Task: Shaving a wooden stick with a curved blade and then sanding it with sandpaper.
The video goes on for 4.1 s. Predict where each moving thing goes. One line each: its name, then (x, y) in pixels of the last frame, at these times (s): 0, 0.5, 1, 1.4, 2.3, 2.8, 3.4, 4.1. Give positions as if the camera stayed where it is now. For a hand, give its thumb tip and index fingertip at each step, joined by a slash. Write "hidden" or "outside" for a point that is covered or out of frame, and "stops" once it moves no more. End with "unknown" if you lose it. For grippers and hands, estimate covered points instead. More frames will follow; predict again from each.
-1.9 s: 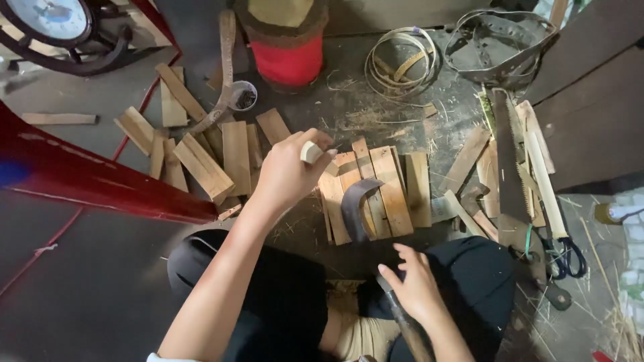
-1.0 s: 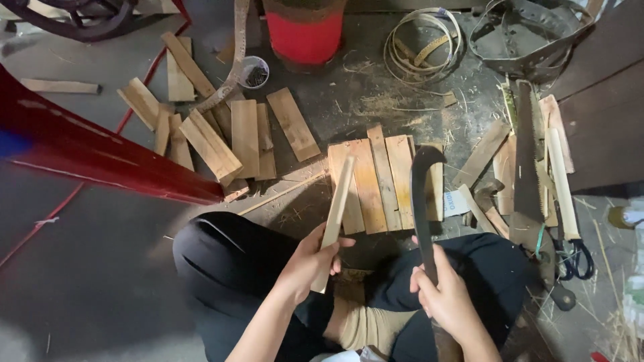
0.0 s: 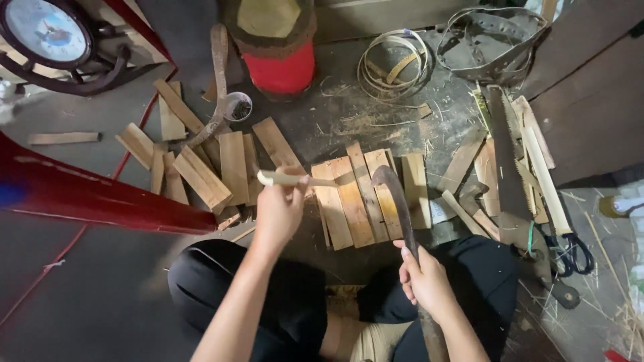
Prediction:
split bamboo stick: (295, 180) (314, 139) (338, 141) (344, 143) (348, 144) (347, 146) (347, 149) (347, 138)
curved billhook knife with wooden handle: (413, 256) (408, 231) (379, 202) (378, 204) (381, 202) (377, 202) (377, 205) (376, 196)
left hand: (304, 180)/(300, 178) (317, 150)/(317, 138) (337, 162)/(334, 142) (344, 162)/(336, 147) (343, 169)/(339, 139) (342, 170)/(338, 152) (341, 173)/(337, 155) (340, 161)/(337, 147)
right hand: (407, 253)/(395, 245) (399, 229)/(392, 212) (371, 204)/(375, 189) (369, 205)/(380, 185) (372, 203)/(377, 187) (368, 204)/(369, 193) (369, 209)/(367, 192) (359, 192)/(368, 185)

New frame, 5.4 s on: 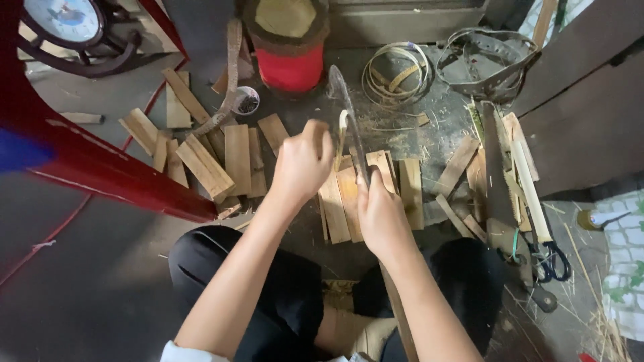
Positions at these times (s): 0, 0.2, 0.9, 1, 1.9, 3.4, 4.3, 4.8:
split bamboo stick: (342, 139) (341, 137) (349, 140) (349, 137) (288, 168) (352, 247) (389, 263) (283, 177)
curved billhook knife with wooden handle: (368, 191) (365, 185) (370, 190) (370, 189) (378, 205) (378, 289) stops
thin bamboo sliver: hidden hidden (366, 110) (366, 110) (366, 110) (366, 110) (369, 220) (371, 271)
left hand: (326, 134)/(325, 130) (343, 165)/(329, 149) (327, 188)/(315, 167) (330, 186)/(319, 165) (301, 177)/(294, 176) (352, 259)/(360, 237) (339, 285)/(341, 264) (289, 216)/(281, 213)
right hand: (362, 183)/(367, 174) (359, 181)/(366, 171) (363, 182)/(371, 176) (363, 180)/(371, 175) (372, 204)/(372, 207) (389, 240)/(393, 234) (341, 284)/(332, 272) (371, 252)/(386, 262)

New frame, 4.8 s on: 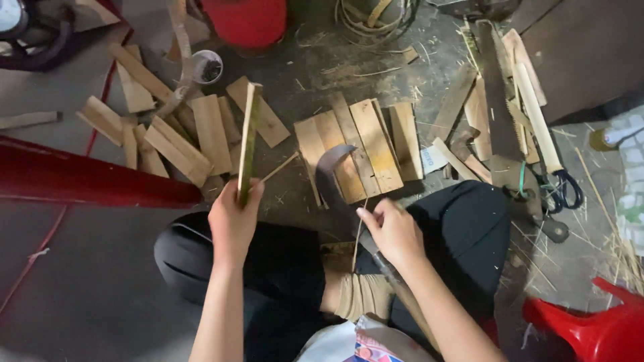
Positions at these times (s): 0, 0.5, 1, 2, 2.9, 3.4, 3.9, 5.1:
split bamboo stick: (248, 146) (276, 139) (250, 75) (323, 179) (320, 169) (306, 174) (316, 179) (288, 182)
curved billhook knife with wooden handle: (370, 244) (370, 244) (370, 244) (370, 244) (370, 244) (370, 244) (370, 244) (365, 220)
thin bamboo sliver: (359, 233) (396, 218) (389, 242) hidden hidden hidden hidden hidden
thin bamboo sliver: (276, 171) (276, 177) (280, 152) hidden hidden hidden hidden hidden
small red plastic stool: (602, 334) (602, 334) (602, 334) (602, 334) outside stops
left hand: (260, 188)/(253, 186) (270, 169)/(271, 174) (269, 140)/(265, 142) (342, 231)/(335, 220) (333, 223)/(328, 214) (319, 225)/(315, 218) (317, 227)/(317, 220) (296, 222)/(291, 215)
right hand: (359, 213)/(376, 221) (412, 196)/(397, 202) (394, 198)/(377, 195) (488, 180)/(501, 193) (562, 309)/(563, 304) (619, 281)/(635, 283) (583, 269)/outside (359, 243)/(374, 205)

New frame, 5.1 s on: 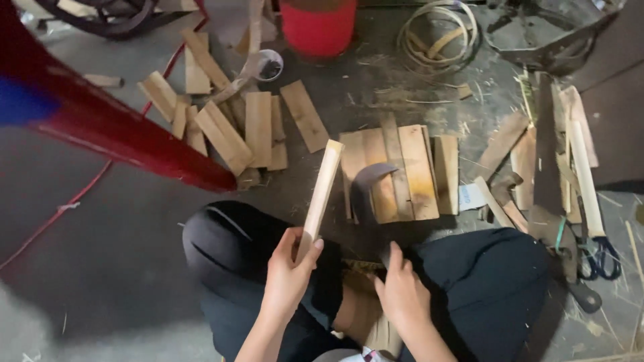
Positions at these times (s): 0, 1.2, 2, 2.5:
split bamboo stick: (319, 203) (377, 222) (381, 212) (355, 220)
curved billhook knife with wooden handle: (384, 256) (410, 304) (416, 302) (601, 263)
left hand: (319, 246)/(314, 237) (342, 290)/(340, 305) (347, 277)/(346, 293) (330, 272)/(345, 270)
right hand: (373, 278)/(396, 243) (396, 310)/(418, 287) (404, 310)/(425, 288) (601, 222)/(602, 245)

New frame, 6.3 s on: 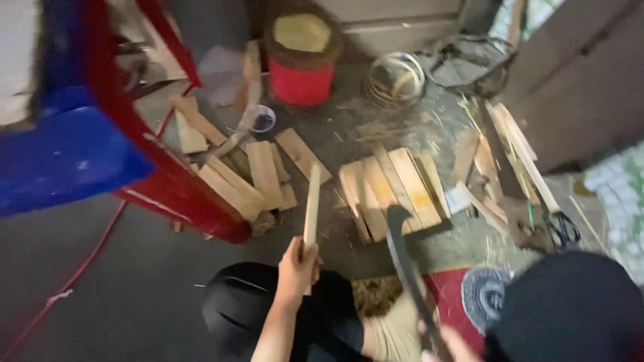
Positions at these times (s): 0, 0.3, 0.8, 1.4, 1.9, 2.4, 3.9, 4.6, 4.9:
split bamboo stick: (311, 226) (296, 218) (339, 211) (375, 222) (380, 246) (383, 247) (400, 232) (395, 214) (397, 213)
curved billhook knife with wooden handle: (418, 302) (488, 272) (444, 255) (470, 267) (419, 308) (406, 317) (453, 204) (441, 269) (443, 276)
left hand: (313, 246)/(315, 243) (303, 242)/(306, 240) (345, 244)/(342, 240) (375, 245)/(381, 244) (373, 290)/(382, 295) (373, 298)/(376, 295) (391, 277)/(396, 278) (385, 256)/(394, 262) (387, 259)/(394, 254)
right hand: (438, 350)/(432, 320) (475, 258)/(461, 256) (442, 260)/(433, 264) (469, 274)/(454, 266) (409, 320)/(416, 303) (402, 326)/(412, 305) (452, 205)/(458, 218) (439, 278)/(443, 257) (441, 285)/(444, 263)

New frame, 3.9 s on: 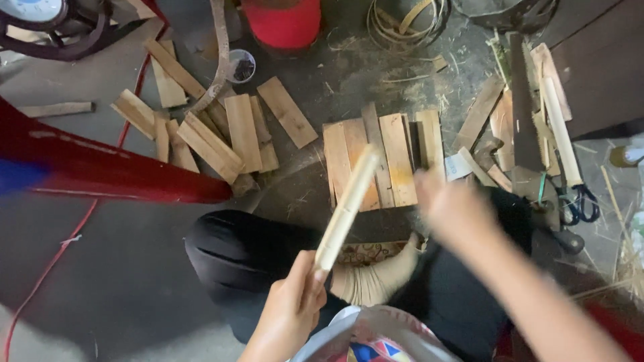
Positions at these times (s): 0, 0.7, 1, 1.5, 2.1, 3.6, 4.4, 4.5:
split bamboo stick: (345, 216) (340, 195) (341, 195) (319, 197) (304, 211) (356, 218) (360, 221) (356, 218)
curved billhook knife with wooden handle: (428, 176) (401, 253) (403, 260) (486, 177) (383, 256) (380, 266) stops
left hand: (322, 272)/(332, 270) (318, 247)/(331, 253) (317, 252)/(332, 244) (307, 244)/(321, 238) (303, 250)/(312, 236) (351, 274)/(350, 251) stops
right hand: (426, 178)/(436, 191) (397, 262)/(408, 237) (399, 269)/(409, 244) (477, 181)/(478, 188) (373, 262)/(395, 265) (491, 172)/(501, 155) (408, 214)/(418, 204) (396, 241)/(402, 225)

